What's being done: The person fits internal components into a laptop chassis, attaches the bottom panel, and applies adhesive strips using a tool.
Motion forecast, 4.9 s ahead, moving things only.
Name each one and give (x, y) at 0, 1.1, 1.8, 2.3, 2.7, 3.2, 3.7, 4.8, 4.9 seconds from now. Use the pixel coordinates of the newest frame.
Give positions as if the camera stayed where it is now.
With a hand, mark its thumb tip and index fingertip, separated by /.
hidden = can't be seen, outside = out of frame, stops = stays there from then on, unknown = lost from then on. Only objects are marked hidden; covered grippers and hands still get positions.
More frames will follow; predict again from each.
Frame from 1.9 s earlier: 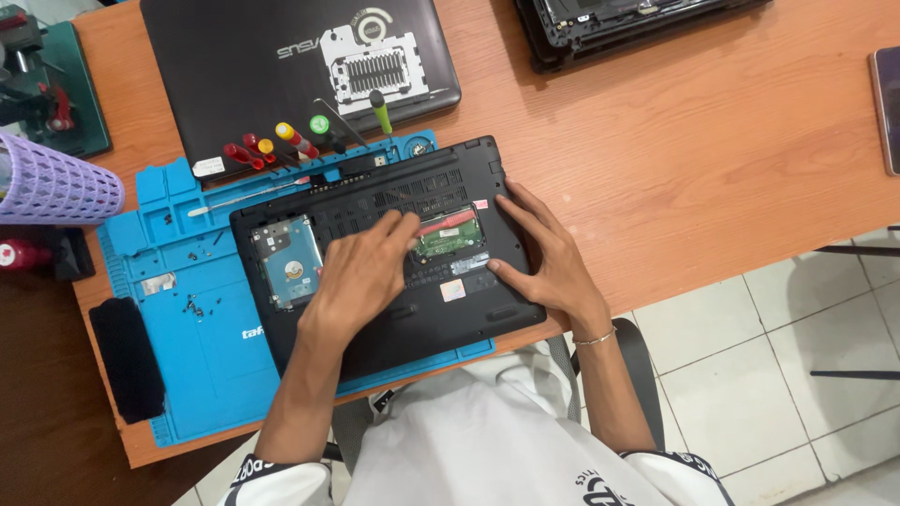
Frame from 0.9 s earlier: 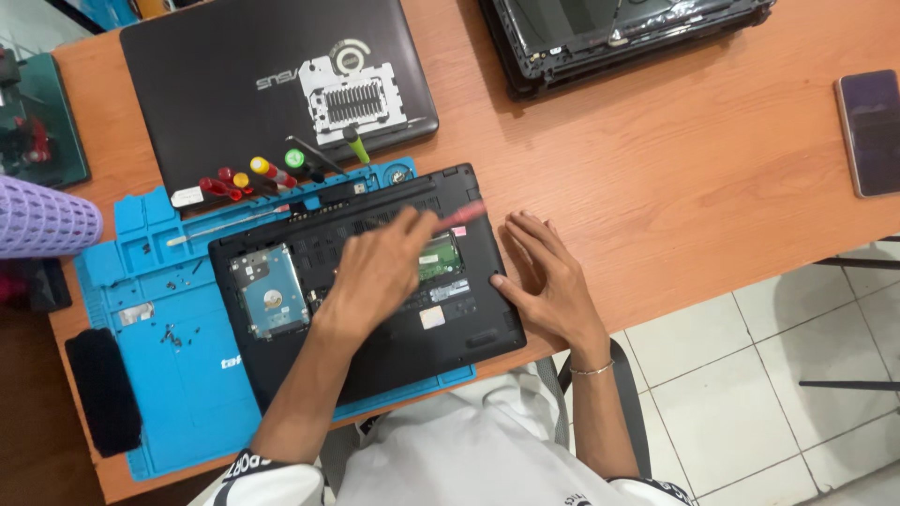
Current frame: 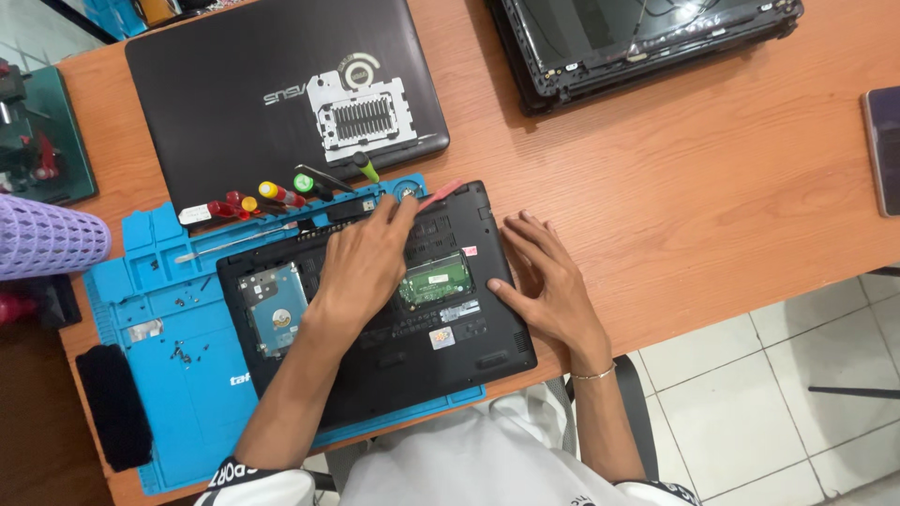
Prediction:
pink toothbrush: (418, 208) (490, 364) (440, 363) (439, 357) (436, 359) (473, 353) (496, 374) (404, 399) (395, 410)
left hand: (391, 239)/(407, 212) (457, 371)/(472, 360) (419, 381)/(433, 367) (412, 370)/(426, 360) (415, 367)/(432, 354) (445, 365)/(458, 355) (466, 382)/(475, 377) (387, 413)/(394, 412) (378, 417)/(384, 417)
right hand: (490, 283)/(504, 228) (543, 281)/(521, 254) (516, 296)/(513, 262) (514, 297)/(511, 263) (514, 298)/(511, 263) (523, 296)/(513, 262) (522, 299)/(512, 263) (479, 303)/(468, 272) (471, 305)/(460, 275)

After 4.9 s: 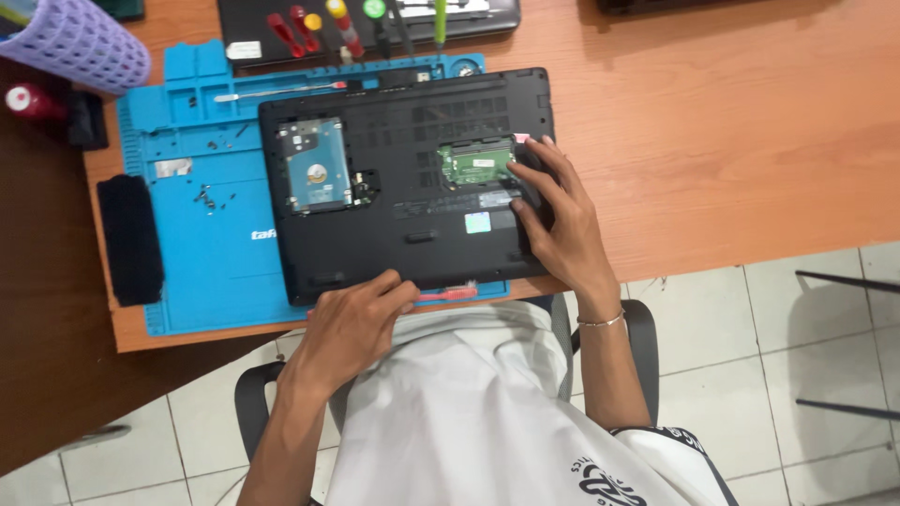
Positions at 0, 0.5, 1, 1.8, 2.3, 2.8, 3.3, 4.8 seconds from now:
pink toothbrush: (416, 298) (419, 301) (424, 292) (345, 309) (366, 303) (344, 324) (281, 338) (280, 292)
left hand: (398, 302)/(404, 301) (402, 305)/(409, 298) (398, 303)/(412, 295) (337, 312)/(341, 309) (358, 307)/(361, 303) (337, 329)/(340, 325) (277, 346)/(289, 329) (293, 310)/(295, 309)
right hand: (513, 205)/(510, 167) (485, 200)/(472, 163) (497, 202)/(484, 169) (453, 217)/(437, 187) (469, 210)/(421, 191) (436, 225)/(406, 204) (380, 251)/(352, 224) (352, 238)/(319, 208)

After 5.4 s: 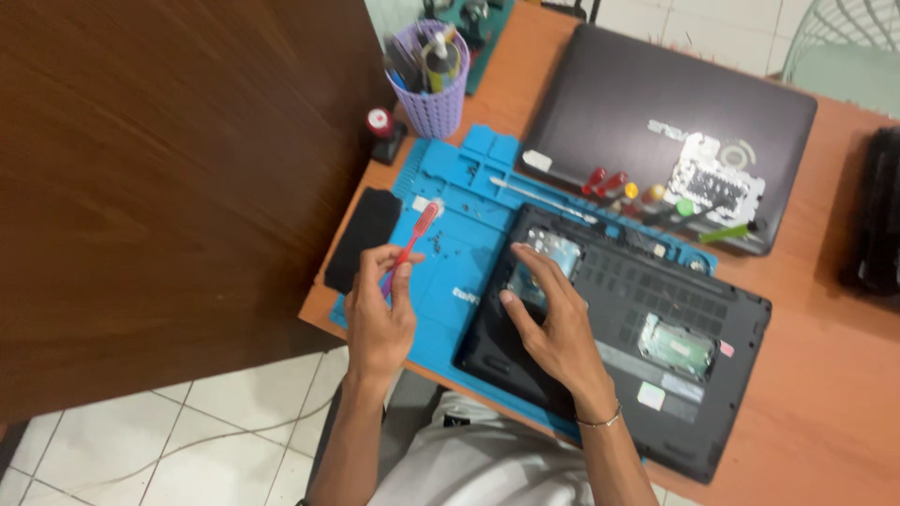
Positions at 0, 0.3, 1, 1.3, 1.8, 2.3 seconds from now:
pink toothbrush: (408, 250) (379, 152) (400, 78) (411, 60) stops
left hand: (406, 262)/(399, 255) (393, 156)/(385, 149) (419, 91)/(411, 82) (407, 95)/(382, 67) (499, 193)/(485, 211) (604, 224)/(590, 233)
right hand: (503, 295)/(514, 249) (484, 264)/(499, 213) (469, 224)/(479, 180) (481, 230)/(490, 187) (571, 246)/(573, 233) (694, 291)/(698, 277)

